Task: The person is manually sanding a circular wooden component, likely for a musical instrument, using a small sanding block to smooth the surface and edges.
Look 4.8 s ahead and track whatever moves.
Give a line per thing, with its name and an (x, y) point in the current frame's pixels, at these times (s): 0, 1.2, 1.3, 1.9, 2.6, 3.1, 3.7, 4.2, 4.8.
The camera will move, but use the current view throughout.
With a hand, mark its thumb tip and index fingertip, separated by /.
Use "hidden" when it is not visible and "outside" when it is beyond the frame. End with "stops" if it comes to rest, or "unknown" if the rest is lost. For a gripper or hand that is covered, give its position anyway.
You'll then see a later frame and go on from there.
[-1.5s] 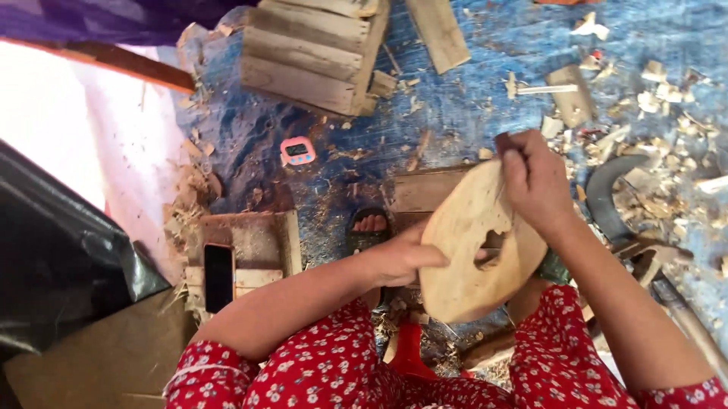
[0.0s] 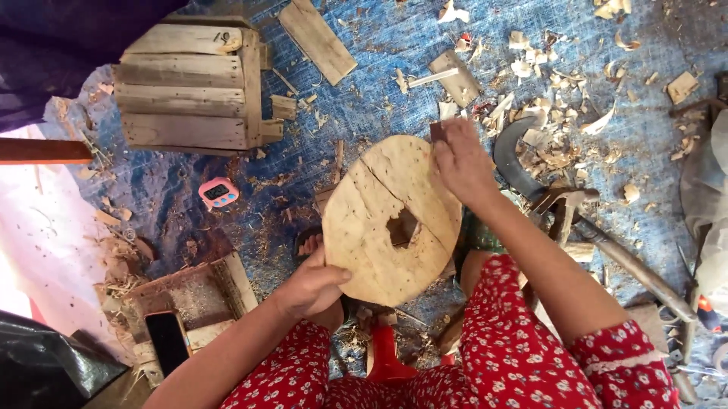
round wooden disc with center hole: (392, 220) (403, 236) (403, 237) (395, 216) (405, 213) (399, 225) (398, 221) (390, 227) (420, 233)
small brown sandpaper piece: (438, 132) (424, 139) (407, 151) (379, 185) (347, 213) (412, 127) (337, 238) (375, 175) (397, 160)
left hand: (349, 273)/(361, 229) (359, 264)/(382, 242) (365, 270)/(390, 243) (382, 276)/(396, 249) (367, 275)/(381, 239) (366, 284)/(375, 234) (363, 277)/(376, 251) (362, 274)/(371, 246) (386, 252)/(353, 190)
right hand: (428, 143)/(431, 140) (437, 147)/(432, 154) (414, 160)/(418, 163) (380, 193)/(394, 194) (374, 192)/(381, 205) (404, 143)/(410, 148) (359, 208)/(377, 229) (387, 182)/(387, 184) (393, 164)/(410, 168)

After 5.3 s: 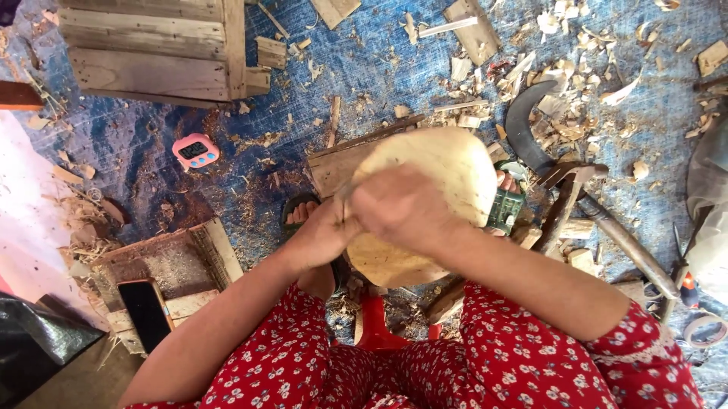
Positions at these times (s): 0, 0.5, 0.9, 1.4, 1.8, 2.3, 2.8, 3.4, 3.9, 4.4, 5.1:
round wooden disc with center hole: (421, 204) (399, 193) (407, 187) (403, 214) (413, 202) (401, 195) (401, 200) (395, 195) (407, 221) (401, 212) (391, 208)
small brown sandpaper piece: (345, 199) (346, 186) (347, 175) (445, 123) (342, 193) (453, 92) (356, 171) (475, 111) (441, 119) (366, 162) (388, 169)
left hand: (370, 212)/(374, 192) (354, 219)/(360, 205) (359, 223)/(348, 181) (339, 240)/(360, 208) (359, 256)/(372, 236) (346, 257)/(360, 234) (348, 259)/(375, 225) (353, 272)/(375, 246) (359, 249)/(375, 233) (354, 251)/(367, 226) (343, 241)/(355, 212)
right hand: (373, 183)/(388, 189) (418, 139)/(412, 130) (363, 172)/(364, 171) (448, 126)/(439, 131) (363, 188)/(371, 185) (456, 109)/(446, 98) (388, 164)/(389, 175) (467, 112)/(462, 105) (427, 131)/(423, 129) (376, 168)/(383, 169) (388, 173)/(393, 176)

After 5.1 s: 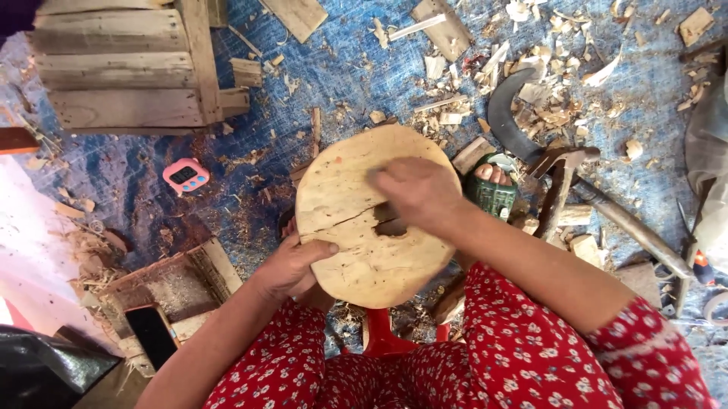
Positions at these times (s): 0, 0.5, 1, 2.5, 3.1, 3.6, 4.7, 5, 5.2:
round wooden disc with center hole: (379, 217) (389, 209) (385, 204) stops
small brown sandpaper piece: (374, 177) (413, 206) (429, 191) (354, 204) (363, 217) hidden (353, 239) (364, 205) (379, 146)
short rectangular wooden plank: (296, 15) (296, 15) (296, 15) (390, 184) (371, 171) (360, 189) (377, 195) (377, 202) (370, 206)
left hand: (338, 253)/(347, 222) (334, 210)/(337, 184) (326, 200)/(311, 172) (350, 187)/(385, 189) (329, 177)/(367, 177) (338, 173)/(361, 201) (345, 185)/(359, 159) (343, 182)/(386, 193) (340, 188)/(381, 204)
right hand: (375, 181)/(381, 183) (420, 198)/(426, 195) (454, 198)/(452, 206) (366, 211)/(374, 194) (384, 191)/(385, 190) (351, 207)/(358, 211) (372, 217)/(367, 219) (367, 222)/(374, 194) (372, 173)/(390, 186)

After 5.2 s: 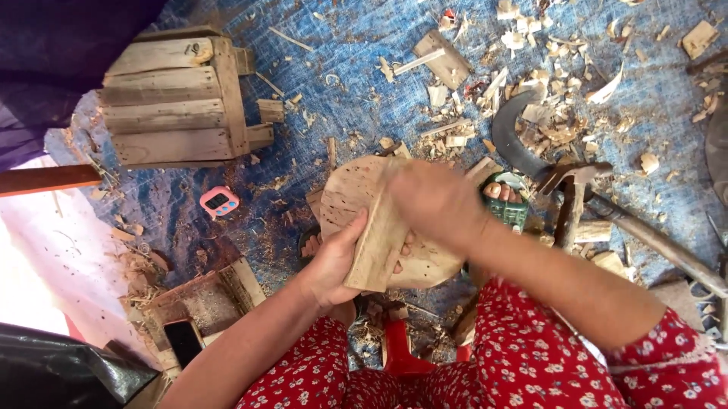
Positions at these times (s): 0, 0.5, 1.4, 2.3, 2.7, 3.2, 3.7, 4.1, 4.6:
small brown sandpaper piece: (390, 170) (367, 209) (365, 247) (466, 152) (449, 178) (455, 179) (416, 187) (373, 242) (389, 233)
short rectangular wooden plank: (381, 225) (393, 215) (387, 218) (391, 226) (396, 226) (405, 230) (385, 233) (385, 228) (378, 237)
left hand: (359, 209)/(398, 223) (380, 194)/(408, 197) (358, 209)/(392, 212) (396, 273)/(377, 203) (402, 265)/(374, 208) (379, 243)/(389, 228) (370, 253)/(372, 230) (365, 253)/(367, 229) (366, 244)/(360, 235)
right hand: (384, 195)/(402, 206) (382, 202)/(393, 214) (381, 224)/(372, 234) (465, 167)/(456, 156) (454, 176)/(444, 176) (451, 188)/(440, 182) (422, 192)/(410, 184) (419, 249)/(360, 227) (384, 231)/(373, 210)

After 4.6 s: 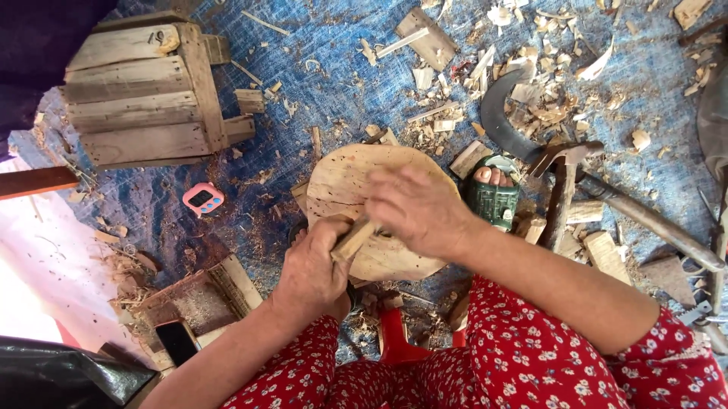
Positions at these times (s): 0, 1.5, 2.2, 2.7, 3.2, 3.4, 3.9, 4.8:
small brown sandpaper piece: (378, 223) (358, 231) (395, 140) (415, 157) (437, 177) (377, 196) (424, 129) hidden
short rectangular wooden plank: (366, 227) (341, 181) (391, 208) (378, 193) (381, 192) (369, 213) (404, 208) (400, 196)
left hand: (354, 235)/(347, 226) (315, 210)/(316, 184) (374, 254)/(378, 202) (349, 229)/(367, 190) (349, 202)/(360, 175) (356, 214)/(370, 198) (368, 211)/(414, 210) (361, 222)/(393, 220)
right hand: (372, 221)/(360, 199) (383, 254)/(376, 253) (405, 142)/(396, 140) (412, 141)/(398, 144) (439, 147)/(404, 118) (383, 194)/(386, 197) (430, 110)/(417, 114) (336, 239)/(319, 237)

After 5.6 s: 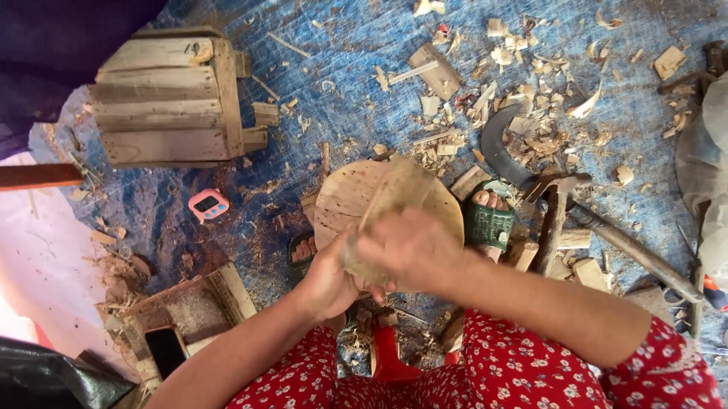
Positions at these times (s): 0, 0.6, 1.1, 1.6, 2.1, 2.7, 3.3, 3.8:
small brown sandpaper piece: (350, 248) (372, 206) (390, 171) (370, 229) (357, 246) (358, 233) (374, 201) (423, 151)
short rectangular wooden plank: (390, 218) (370, 219) (371, 218) (379, 226) (378, 216) (376, 222) (370, 216) (363, 217)
left hand: (352, 221)/(397, 241) (341, 228)/(375, 221) (351, 228)/(362, 216) (351, 224)/(378, 228) (340, 224)/(386, 248) (339, 222)/(383, 237) (342, 222)/(371, 220) (350, 242)/(360, 221)
right hand: (363, 254)/(376, 234) (377, 245)/(387, 223) (395, 199)/(403, 209) (390, 219)/(406, 226) (369, 249)/(366, 249) (382, 218)/(371, 208) (379, 212)/(384, 209) (427, 166)/(436, 166)

